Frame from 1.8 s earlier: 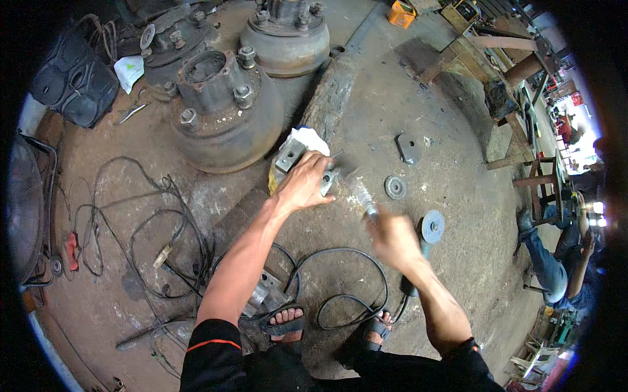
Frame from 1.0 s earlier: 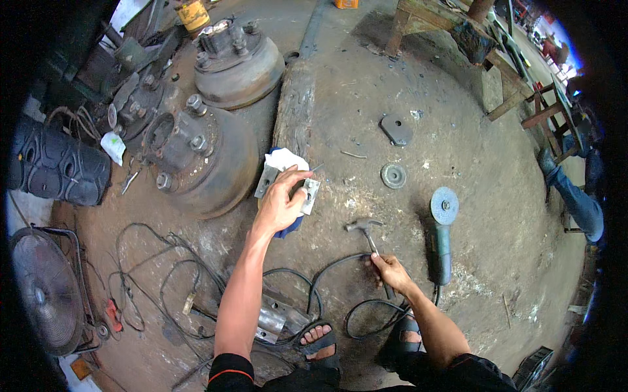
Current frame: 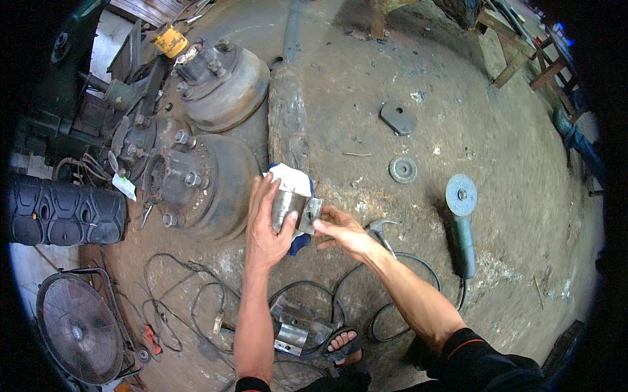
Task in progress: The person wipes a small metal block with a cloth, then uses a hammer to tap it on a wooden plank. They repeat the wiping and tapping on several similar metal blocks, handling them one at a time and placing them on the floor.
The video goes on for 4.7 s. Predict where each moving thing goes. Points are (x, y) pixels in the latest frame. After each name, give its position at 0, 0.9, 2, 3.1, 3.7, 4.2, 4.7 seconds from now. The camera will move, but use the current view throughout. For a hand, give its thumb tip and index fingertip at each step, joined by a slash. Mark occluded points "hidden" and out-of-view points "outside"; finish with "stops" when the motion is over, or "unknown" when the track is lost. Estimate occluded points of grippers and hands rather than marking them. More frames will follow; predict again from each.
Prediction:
claw hammer: (388, 245) (389, 261) (363, 330) (344, 329) (381, 276) (381, 293) (384, 287)
steel half-clamp block: (293, 212) (288, 300) (319, 340) (318, 342) (320, 339) (337, 322) (330, 302)
silver metal pin: hidden hidden hidden hidden hidden (319, 304) (339, 257)
left hand: (296, 216)/(283, 185) (247, 311)/(297, 273) (276, 323)/(329, 310) (275, 322)/(330, 312) (280, 324)/(334, 316) (360, 343)/(328, 306) (331, 329)/(329, 297)
right hand: (313, 223)/(313, 212) (368, 246)/(378, 223) (370, 336)/(339, 322) (371, 331)/(335, 321) (382, 291)/(376, 270) (376, 286)/(371, 269) (337, 336)/(331, 296)

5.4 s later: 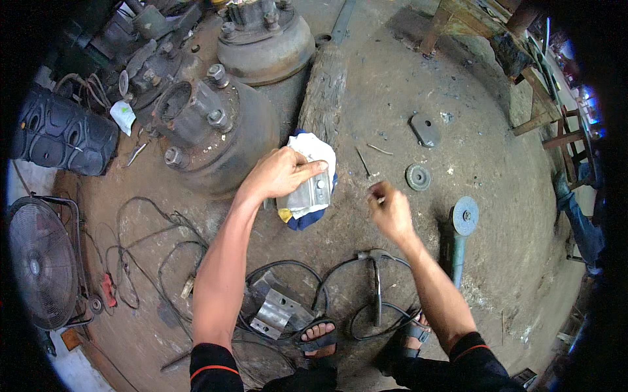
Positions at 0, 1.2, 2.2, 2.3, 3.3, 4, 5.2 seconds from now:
claw hammer: (377, 282) (377, 282) (394, 239) (396, 236) (387, 232) (365, 222) (394, 236)
steel half-clamp block: (304, 190) (307, 182) (311, 186) (312, 186) (307, 182) (307, 182) (314, 181)
silver metal pin: (374, 191) hidden hidden hidden hidden hidden (331, 218)
thin dark nail: (363, 163) (349, 210) (320, 183) (321, 184) (325, 181) hidden (329, 182)
left hand: (324, 168)/(298, 180) (336, 221)/(343, 202) (316, 180)/(320, 178) (316, 180)/(320, 178) (323, 189)/(326, 186) (323, 192)/(329, 188) (313, 205)/(322, 155)
right hand: (367, 198)/(372, 190) (351, 212)/(358, 206) (387, 256)/(392, 250) (390, 253)/(395, 247) (384, 249)/(386, 207) (379, 246)/(367, 210) (386, 240)/(391, 225)

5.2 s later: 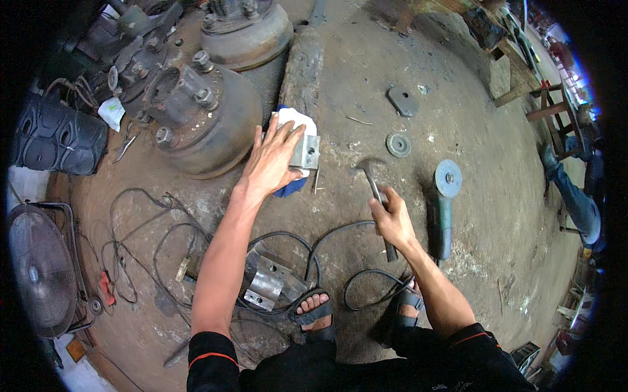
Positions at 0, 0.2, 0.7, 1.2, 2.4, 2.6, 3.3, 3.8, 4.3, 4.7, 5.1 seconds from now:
claw hammer: (377, 194) (380, 215) (374, 227) stops
steel half-clamp block: (296, 151) (297, 151) (295, 152) (294, 150) (295, 153) (293, 167) (260, 291) (266, 288) (270, 285) stops
silver metal pin: (316, 181) (316, 181) (316, 181) (316, 181) (316, 181) (353, 174) (312, 230) (284, 240) (227, 257) (234, 259) (236, 259)
thin dark nail: (311, 151) (311, 151) (313, 153) hidden (328, 269) (328, 269) (328, 269) (328, 269) hidden hidden hidden
left hand: (298, 175)/(303, 126) (299, 175)/(304, 126) (299, 173)/(300, 132) (299, 172)/(300, 131) (294, 176)/(298, 133) (296, 193)/(290, 147) (282, 295)/(242, 277) (287, 300)/(242, 276) (285, 304)/(248, 287) stops
right hand: (371, 204)/(375, 191) (377, 218)/(380, 213) (321, 170)/(321, 156) (310, 164)/(318, 156) (329, 181)/(325, 174) (360, 186)/(361, 181) (336, 234)/(340, 229) (315, 248)/(305, 246) (301, 271)/(256, 249) (303, 273)/(269, 255) (305, 271)/(267, 253)

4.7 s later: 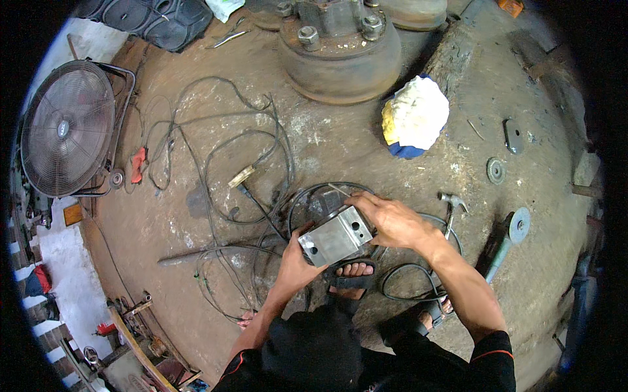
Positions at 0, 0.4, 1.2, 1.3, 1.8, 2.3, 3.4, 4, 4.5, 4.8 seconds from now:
steel half-clamp block: (335, 236) (335, 237) (346, 248) (346, 249) (343, 252) (349, 240) (329, 236) (318, 235) (319, 239) (324, 241)
silver metal pin: (339, 190) (339, 193) (363, 203) (361, 204) (359, 206) hidden (358, 197) (370, 203) (398, 202) (412, 201)
left hand: (329, 261)/(308, 226) (330, 263)/(306, 225) (330, 274)/(319, 219) (327, 273)/(318, 219) (324, 269)/(319, 223) (331, 267)/(320, 213) (317, 256)/(302, 208) (299, 258)/(290, 216) (294, 255)/(289, 234) (314, 262)/(299, 219)
right hand: (372, 237)/(351, 204) (373, 236)/(349, 201) (381, 261)/(371, 216) (384, 256)/(370, 218) (381, 251)/(368, 219) (378, 255)/(372, 209) (365, 246)/(360, 206) (361, 229)/(357, 216) (359, 233)/(355, 222) (412, 227)/(410, 214)

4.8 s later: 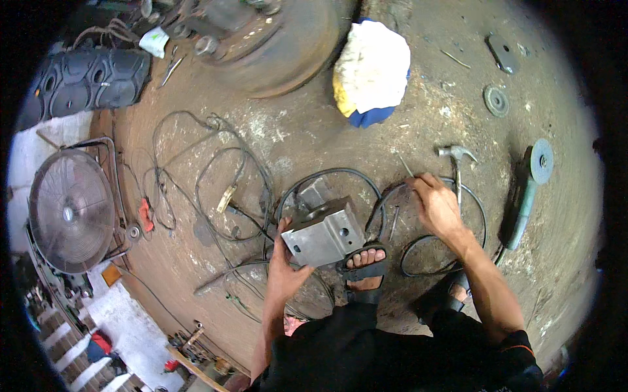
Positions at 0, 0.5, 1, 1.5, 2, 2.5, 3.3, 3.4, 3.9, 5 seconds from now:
steel half-clamp block: (323, 238) (309, 242) (352, 226) (379, 229) (349, 241) (326, 243) (312, 247) (311, 247) (307, 252) (357, 287)
steel half-clamp block: (326, 209) (326, 209) (326, 209) (326, 209) (326, 209) (326, 209) (326, 216) (324, 216) (321, 222) (353, 251)
silver metal pin: (406, 167) (422, 155) stops
left hand: (318, 263)/(291, 223) (325, 247)/(301, 212) (354, 246)/(315, 225) (353, 251)/(315, 225) (349, 290)/(323, 250) (308, 267)/(307, 247) (334, 282)/(287, 247) (332, 280)/(284, 249) (313, 276)/(275, 250) (336, 306)/(312, 246)
right hand: (415, 196)/(409, 182) (329, 245)/(300, 217) (348, 258)/(365, 195) (365, 238)/(389, 207) (325, 261)/(373, 224) (325, 257)/(355, 225) (352, 237)/(354, 199) (344, 245)/(345, 200) (338, 249)/(348, 216) (389, 287)/(381, 226)

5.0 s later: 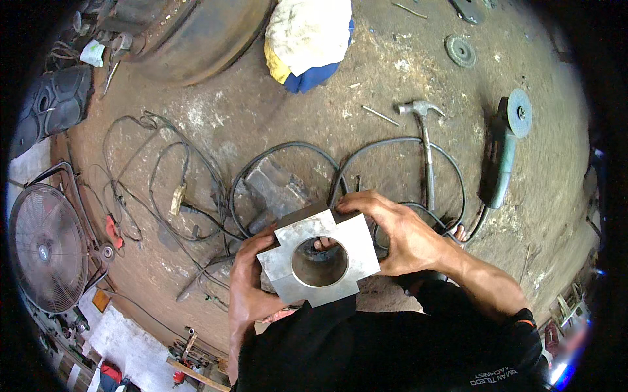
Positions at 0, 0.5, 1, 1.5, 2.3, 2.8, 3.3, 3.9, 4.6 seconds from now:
steel half-clamp block: (325, 276) (321, 279) (311, 244) (307, 237) stops
steel half-clamp block: (314, 235) (308, 236) (298, 209) (294, 202) stops
left hand: (308, 298)/(267, 237) (304, 297)/(265, 241) (298, 261)/(264, 216) (291, 255)/(262, 207) (257, 218)/(261, 203) (260, 220)/(261, 205) (262, 221)/(261, 205) (262, 222)/(263, 206) (289, 255)/(255, 206)
right hand: (362, 270)/(340, 204) (352, 273)/(330, 210) (340, 240)/(317, 186) (335, 240)/(314, 180) (308, 151)/(296, 141) (326, 206)/(318, 179) (338, 238)/(319, 178) (334, 243)/(310, 183) (337, 239)/(309, 183)

